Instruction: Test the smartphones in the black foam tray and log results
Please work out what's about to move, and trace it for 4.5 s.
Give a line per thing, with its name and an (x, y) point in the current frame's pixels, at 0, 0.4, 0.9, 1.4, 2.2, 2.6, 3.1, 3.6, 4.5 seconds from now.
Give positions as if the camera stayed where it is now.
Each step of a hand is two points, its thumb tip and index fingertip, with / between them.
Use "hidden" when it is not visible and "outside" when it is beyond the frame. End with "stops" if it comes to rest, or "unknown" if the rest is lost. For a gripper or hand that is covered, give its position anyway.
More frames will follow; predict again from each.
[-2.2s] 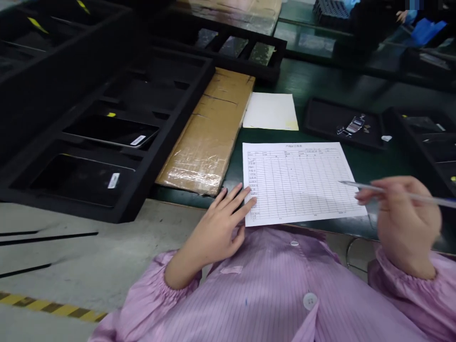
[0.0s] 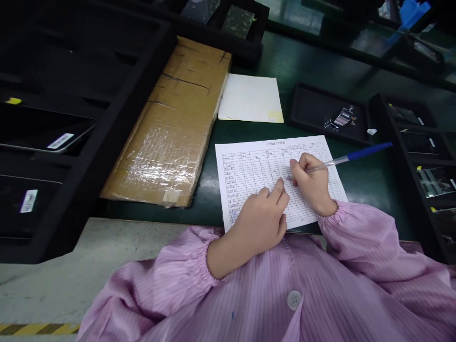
printed log sheet: (279, 181) (279, 181) (279, 181) (286, 187) (269, 162) (266, 160) stops
blue-capped ballpoint pen: (341, 160) (349, 159) (346, 168) (344, 171) (353, 181) (295, 199) (280, 193) (281, 198) (282, 202)
left hand: (281, 214)/(284, 197) (260, 235)/(260, 209) (225, 242)/(230, 215) (221, 213)/(214, 183) (229, 184)/(217, 161) (231, 236)/(231, 220) (229, 234)/(234, 220) stops
right hand: (290, 160)/(304, 176) (295, 153)/(305, 171) (301, 152)/(299, 168) (302, 152)/(297, 164) (333, 152)/(326, 140) (243, 188)/(246, 188) (222, 196)/(248, 208) (225, 195)/(249, 211) (225, 193)/(248, 210)

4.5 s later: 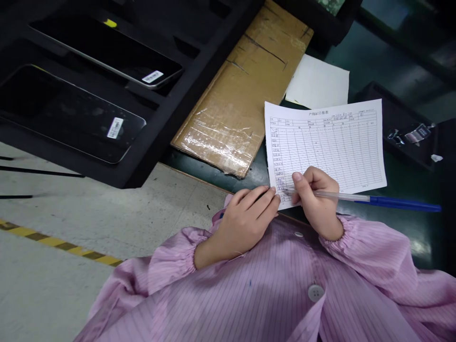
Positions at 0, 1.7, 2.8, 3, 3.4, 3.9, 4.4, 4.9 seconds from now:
blue-capped ballpoint pen: (361, 199) (364, 191) hidden hidden hidden outside (358, 193) (353, 198)
left hand: (274, 210)/(280, 201) (278, 209)/(280, 200) (276, 207)/(280, 191) (277, 207)/(281, 191) (278, 208)/(280, 192) (278, 209)/(280, 192) (279, 210)/(278, 197) (279, 210)/(277, 197)
right hand: (292, 173)/(304, 197) (301, 167)/(309, 190) unknown

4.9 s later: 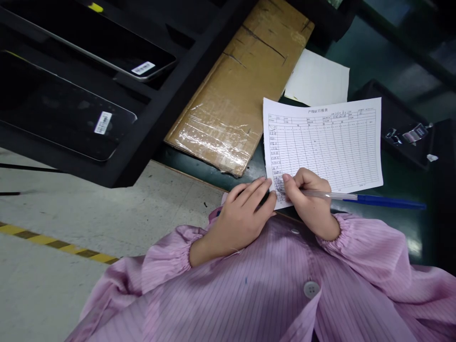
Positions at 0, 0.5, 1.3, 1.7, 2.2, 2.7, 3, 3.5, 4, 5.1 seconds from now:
blue-capped ballpoint pen: (351, 198) (353, 197) (353, 198) (354, 198) (358, 196) (354, 199) (354, 198) (357, 197) (357, 197) (431, 188)
right hand: (283, 178)/(299, 197) (286, 177)/(301, 199) (285, 177)/(300, 198) (286, 177)/(301, 199) (290, 176)/(305, 197) (286, 177)/(302, 199) (286, 177)/(302, 198) (288, 176)/(304, 198) (288, 177)/(303, 198) (383, 159)/(381, 179)

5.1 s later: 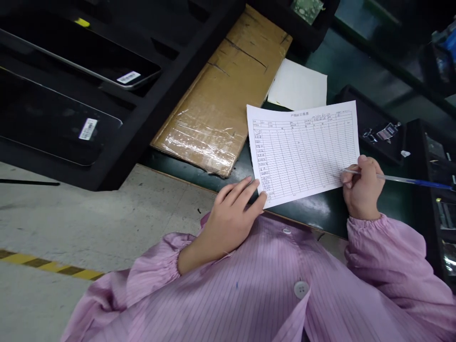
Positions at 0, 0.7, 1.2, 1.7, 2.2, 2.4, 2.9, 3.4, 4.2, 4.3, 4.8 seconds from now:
blue-capped ballpoint pen: (400, 180) (386, 178) (387, 175) (380, 175) (392, 177) (388, 178) (383, 175) (385, 176) stops
right hand: (359, 156)/(359, 174) (334, 158)/(340, 178) (333, 159)/(339, 180) (329, 158)/(337, 180) (336, 159)/(338, 178) (336, 158)/(339, 177) (330, 161)/(337, 181) (334, 159)/(339, 179) stops

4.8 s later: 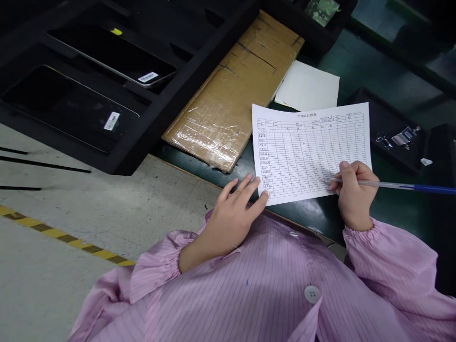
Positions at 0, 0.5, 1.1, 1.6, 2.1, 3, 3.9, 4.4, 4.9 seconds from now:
printed log sheet: (312, 153) (313, 152) (310, 151) (310, 152) (317, 155) (356, 160) (291, 124) outside (326, 89)
blue-capped ballpoint pen: (395, 186) (354, 191) (331, 190) (336, 188) (354, 177) (381, 176) outside (436, 208) (421, 197)
left hand: (254, 203)/(265, 195) (255, 204)/(265, 196) (257, 205)/(265, 196) (257, 205)/(266, 196) (258, 207)/(266, 196) (288, 190)/(277, 166) (207, 159)/(184, 106) (208, 47)/(193, 15) (283, 54)/(278, 57)
right hand: (341, 162)/(343, 182) (293, 171)/(304, 192) (271, 175)/(285, 194) (278, 170)/(290, 192) (309, 157)/(309, 178) (352, 153)/(342, 172) (426, 172)/(387, 189) (416, 168)/(372, 185) (402, 159)/(363, 179)

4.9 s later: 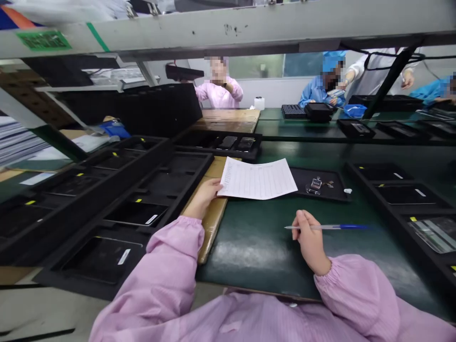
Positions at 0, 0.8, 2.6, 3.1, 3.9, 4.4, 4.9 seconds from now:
blue-capped ballpoint pen: (327, 227) (248, 183) stops
black foam tray with four smartphones: (413, 211) (413, 211) (359, 242) (317, 247) (309, 244) stops
left hand: (226, 175)/(226, 176) (209, 175)/(208, 169) (289, 235)/(293, 228) (239, 214)/(242, 212) (225, 243)/(229, 225) (227, 241)/(226, 221) (229, 241)/(227, 223)
right hand: (297, 209)/(295, 228) (267, 180)/(263, 167) outside (446, 302)/(434, 291) (304, 253)/(293, 239) (300, 251)/(295, 229) (308, 259)/(298, 237)

